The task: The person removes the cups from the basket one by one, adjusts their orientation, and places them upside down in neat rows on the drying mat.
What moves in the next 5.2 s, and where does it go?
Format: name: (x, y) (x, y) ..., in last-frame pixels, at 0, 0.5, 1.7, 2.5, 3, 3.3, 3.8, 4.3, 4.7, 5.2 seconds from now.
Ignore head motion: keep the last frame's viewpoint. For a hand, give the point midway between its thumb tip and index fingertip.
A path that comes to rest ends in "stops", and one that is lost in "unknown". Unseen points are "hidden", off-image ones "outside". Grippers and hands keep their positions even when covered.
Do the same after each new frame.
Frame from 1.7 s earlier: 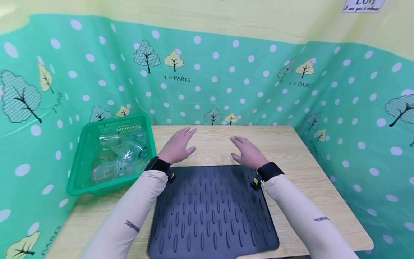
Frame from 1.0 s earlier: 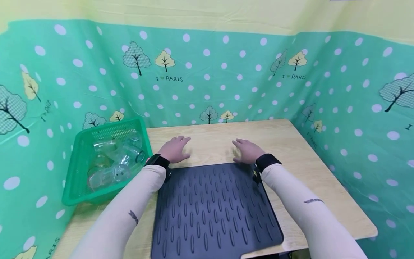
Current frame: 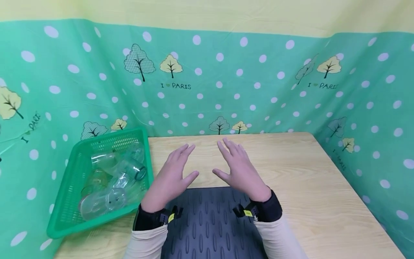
left hand: (192, 160) (199, 162) (202, 163) unknown

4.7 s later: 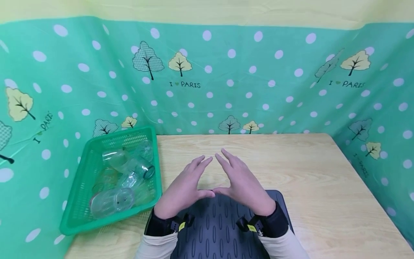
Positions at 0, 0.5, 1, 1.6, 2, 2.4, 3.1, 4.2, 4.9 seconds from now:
left hand: (211, 177) (204, 180) (162, 161) (138, 160) (136, 153) (140, 154) (148, 161) (142, 168) (141, 167)
right hand: (213, 175) (210, 176) (214, 173) (220, 170) (224, 167) (226, 166) (230, 164) (232, 172) unknown

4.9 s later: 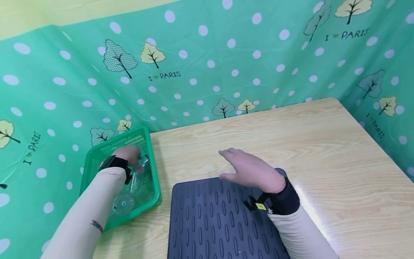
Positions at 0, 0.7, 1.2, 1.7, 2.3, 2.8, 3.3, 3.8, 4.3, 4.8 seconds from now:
small clear glass tumbler with thick bluish base: (140, 160) (140, 160) (140, 160) (140, 160) (140, 160) (140, 160) (140, 162) (134, 147) (143, 142) (155, 151)
left hand: (137, 167) (137, 169) (136, 169) (136, 170) (137, 170) (137, 170) (136, 169) (128, 152) (137, 145) (149, 153)

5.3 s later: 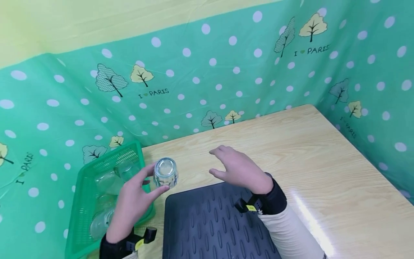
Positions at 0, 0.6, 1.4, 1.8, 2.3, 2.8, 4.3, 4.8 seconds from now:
small clear glass tumbler with thick bluish base: (166, 173) (170, 172) (169, 180) (173, 187) (178, 192) (188, 197) stops
left hand: (160, 175) (165, 175) (168, 180) (169, 186) (174, 193) (186, 201) (187, 203) (193, 199)
right hand: (208, 163) (203, 157) (202, 156) (201, 157) (200, 159) (199, 162) (197, 167) (196, 168)

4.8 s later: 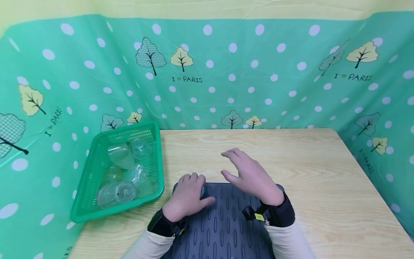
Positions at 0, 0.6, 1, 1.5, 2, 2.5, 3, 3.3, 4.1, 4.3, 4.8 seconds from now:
left hand: (206, 194) (198, 173) (163, 143) (142, 138) (139, 146) (141, 151) (142, 153) (142, 154) stops
right hand: (220, 164) (227, 161) (230, 160) (234, 159) (236, 160) (233, 159) (231, 160) stops

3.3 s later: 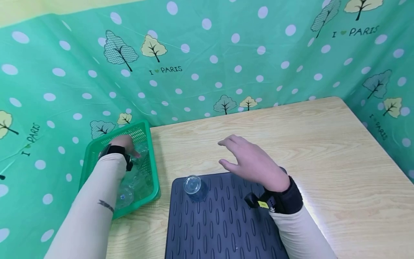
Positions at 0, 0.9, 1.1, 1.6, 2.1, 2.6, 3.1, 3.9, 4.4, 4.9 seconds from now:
clear glass cup with round pale base: (140, 148) (140, 151) (140, 151) (139, 152) (137, 147) (145, 134) (188, 135) (208, 160) (211, 161) (212, 162)
left hand: (132, 156) (132, 159) (132, 159) (132, 159) (129, 153) (135, 138) (179, 140) (193, 167) (190, 164) (189, 163)
right hand: (217, 153) (217, 156) (217, 156) (217, 156) (220, 157) (217, 149) (213, 144) (199, 161) (196, 158) (194, 159)

